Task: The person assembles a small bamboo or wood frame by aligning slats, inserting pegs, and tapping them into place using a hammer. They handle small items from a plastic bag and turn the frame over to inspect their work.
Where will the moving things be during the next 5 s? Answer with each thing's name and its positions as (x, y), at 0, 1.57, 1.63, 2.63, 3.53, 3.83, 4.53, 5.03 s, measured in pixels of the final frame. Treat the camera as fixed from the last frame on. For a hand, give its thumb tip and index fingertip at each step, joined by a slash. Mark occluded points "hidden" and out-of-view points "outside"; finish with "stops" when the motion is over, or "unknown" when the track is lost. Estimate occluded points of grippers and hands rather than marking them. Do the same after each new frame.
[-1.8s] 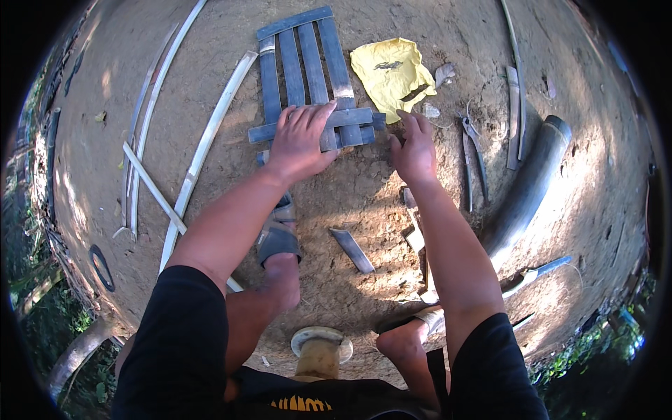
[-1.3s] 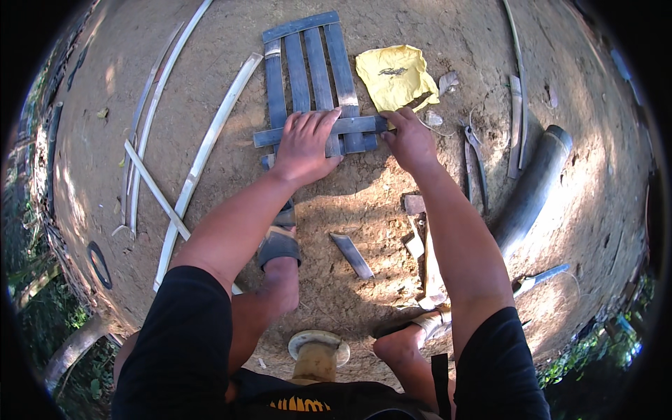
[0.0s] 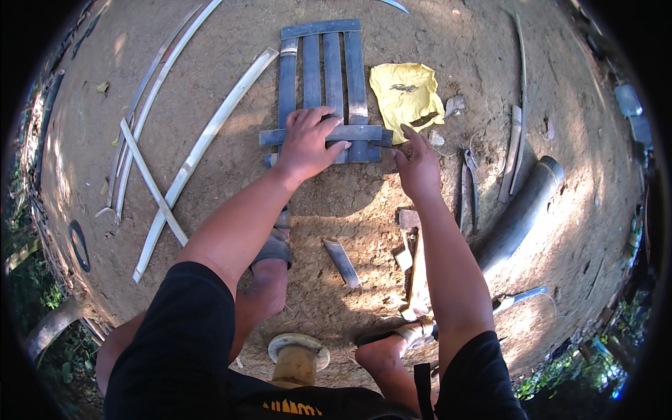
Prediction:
wooden-handled hatchet: (416, 241) (416, 241) (416, 241) (416, 241) (424, 244) (424, 246) (381, 162) (411, 142)
left hand: (343, 143)/(338, 119) (343, 142)/(342, 124) (344, 141)/(341, 120) (338, 99)/(326, 80) (335, 99)/(327, 81) (334, 99)/(326, 82) (337, 102)/(330, 84) (337, 105)/(329, 86)
right hand: (396, 154)/(404, 128) (410, 212)/(428, 192) (411, 216)/(429, 196) (406, 277)/(424, 258) (415, 284)/(433, 267) (406, 290)/(419, 274) (390, 220)/(402, 194) (401, 216)/(414, 192)

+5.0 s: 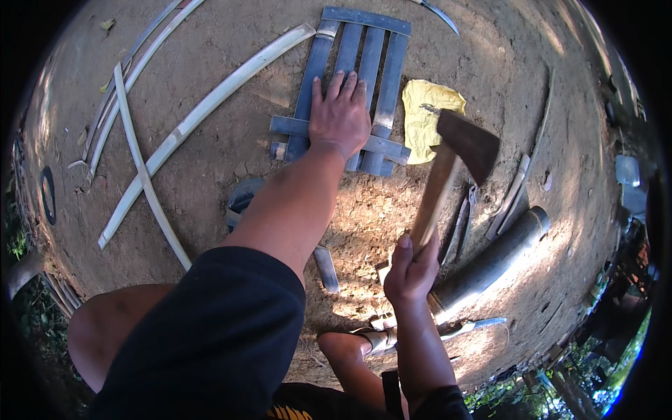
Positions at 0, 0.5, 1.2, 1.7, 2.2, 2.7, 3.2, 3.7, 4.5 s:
wooden-handled hatchet: (442, 181) (442, 173) (418, 191) (452, 253) (430, 180) (385, 188) (440, 222) (508, 276) (499, 235)
left hand: (361, 106)/(358, 83) (364, 103)/(361, 80) (362, 104)/(359, 81) (365, 105)/(362, 82) (360, 107)/(357, 82) (361, 106)/(360, 84) (365, 107)/(364, 89) (336, 177)/(343, 113) (337, 173)/(334, 117)
right hand: (403, 241)/(421, 221) (400, 239)/(422, 214) (399, 238)/(416, 216) (397, 234)/(408, 221) (398, 228)/(405, 220) (387, 234)/(394, 225) (411, 259)/(418, 255) (428, 252)/(459, 236) (421, 240)/(439, 226)

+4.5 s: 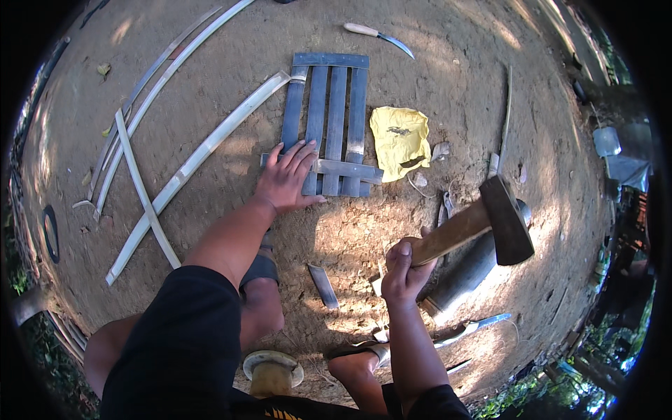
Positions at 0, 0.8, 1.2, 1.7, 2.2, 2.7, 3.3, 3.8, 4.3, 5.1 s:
wooden-handled hatchet: (469, 226) (412, 258) (401, 264) stops
dark flat bamboo slat: hidden hidden (372, 169) (387, 177) stops
left hand: (322, 200)/(313, 151) (322, 187)/(305, 144) (295, 135)/(284, 138) (297, 188)/(285, 145) (294, 199)/(281, 154) (297, 197)/(282, 154) (296, 200)/(281, 153) (289, 197)/(275, 150) (276, 186)/(265, 176) (309, 248)/(306, 243)
right hand: (401, 244)/(415, 230) (395, 294)/(410, 284) (383, 301)/(409, 286) stops

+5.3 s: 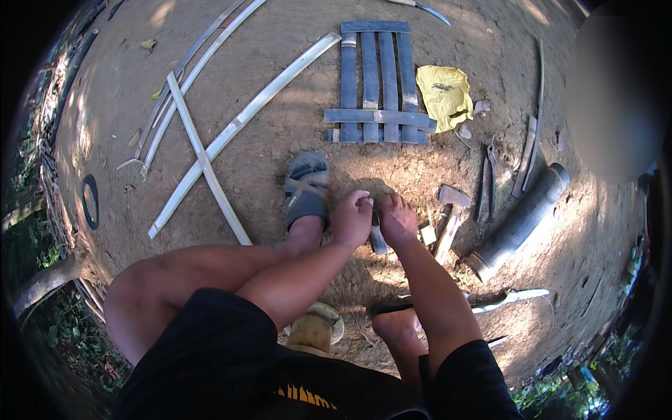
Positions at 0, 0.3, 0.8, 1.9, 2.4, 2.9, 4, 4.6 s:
slatted bamboo frame: (380, 80) (380, 80) (375, 78) (383, 73) (395, 90) (398, 102) (403, 159) (406, 161)
dark flat bamboo slat: (433, 126) (433, 126) (427, 123) (445, 125) (449, 159) (454, 176) hidden hidden
small tan wood chip: (363, 201) (377, 200) (265, 179) hidden hidden hidden hidden hidden
left hand: (370, 199)/(366, 194) (375, 195)/(378, 196) (309, 129)/(313, 136) (308, 74)/(306, 107) (297, 81)/(288, 116) (304, 69)/(279, 106) (325, 156)/(318, 183) (335, 171)/(327, 192)
right hand: (383, 208)/(383, 204) (382, 203)/(386, 199) (424, 129)/(435, 125) (436, 123)/(432, 142) (439, 165)/(434, 164) (440, 176)/(445, 201) (439, 226)/(418, 217) (436, 221)/(423, 218)

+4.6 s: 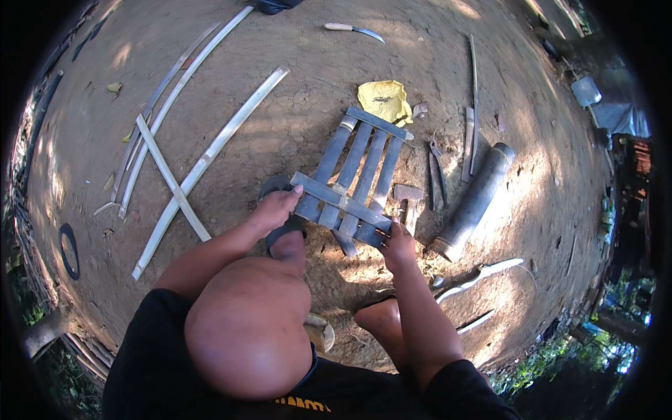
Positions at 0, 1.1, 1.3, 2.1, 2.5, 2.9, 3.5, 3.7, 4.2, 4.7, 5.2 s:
slatted bamboo frame: (359, 169) (349, 133) (350, 128) (354, 128) (364, 130) (364, 125) (368, 124) (365, 121) (358, 99) (347, 98) (348, 97)
short dark bamboo offcut: (344, 243) (344, 243) (344, 243) (344, 243) (344, 243) (344, 243) (345, 241) (345, 241) (314, 135) (297, 142) (301, 141)
dark flat bamboo slat: hidden (398, 170) (396, 165) (403, 166) (414, 162) (411, 157) (420, 153) (420, 151) (411, 131) (394, 129) (392, 129)
left hand: (300, 189)/(296, 209) (299, 158)/(303, 188) (298, 153)/(303, 182) (282, 189)/(293, 180) (310, 153)/(314, 153) (316, 185)/(320, 183) (330, 224)/(333, 222) (338, 227)/(337, 225) (300, 147)/(298, 140) (291, 151)/(292, 139) (295, 152)/(296, 138)
right hand: (396, 217)/(385, 218) (389, 165)/(396, 172) (386, 164)/(399, 169) (393, 192)/(380, 188) (409, 192)/(397, 187) (411, 189)/(398, 182) (419, 186)/(407, 181) (413, 183)/(404, 179) (400, 161)/(390, 157) (377, 152)/(369, 157) (371, 168)/(374, 176)

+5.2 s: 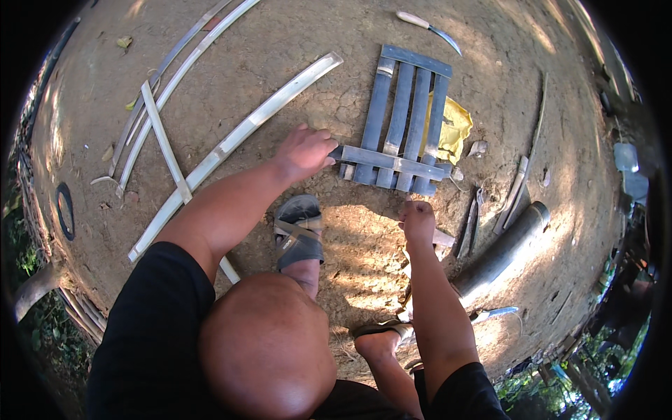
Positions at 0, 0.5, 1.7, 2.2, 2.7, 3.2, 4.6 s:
left hand: (328, 163)/(332, 146) (318, 156)/(329, 133) (319, 154)/(315, 151) (333, 183)/(331, 181) (330, 212)/(325, 210) (336, 200)/(334, 198) (332, 204)/(331, 203)

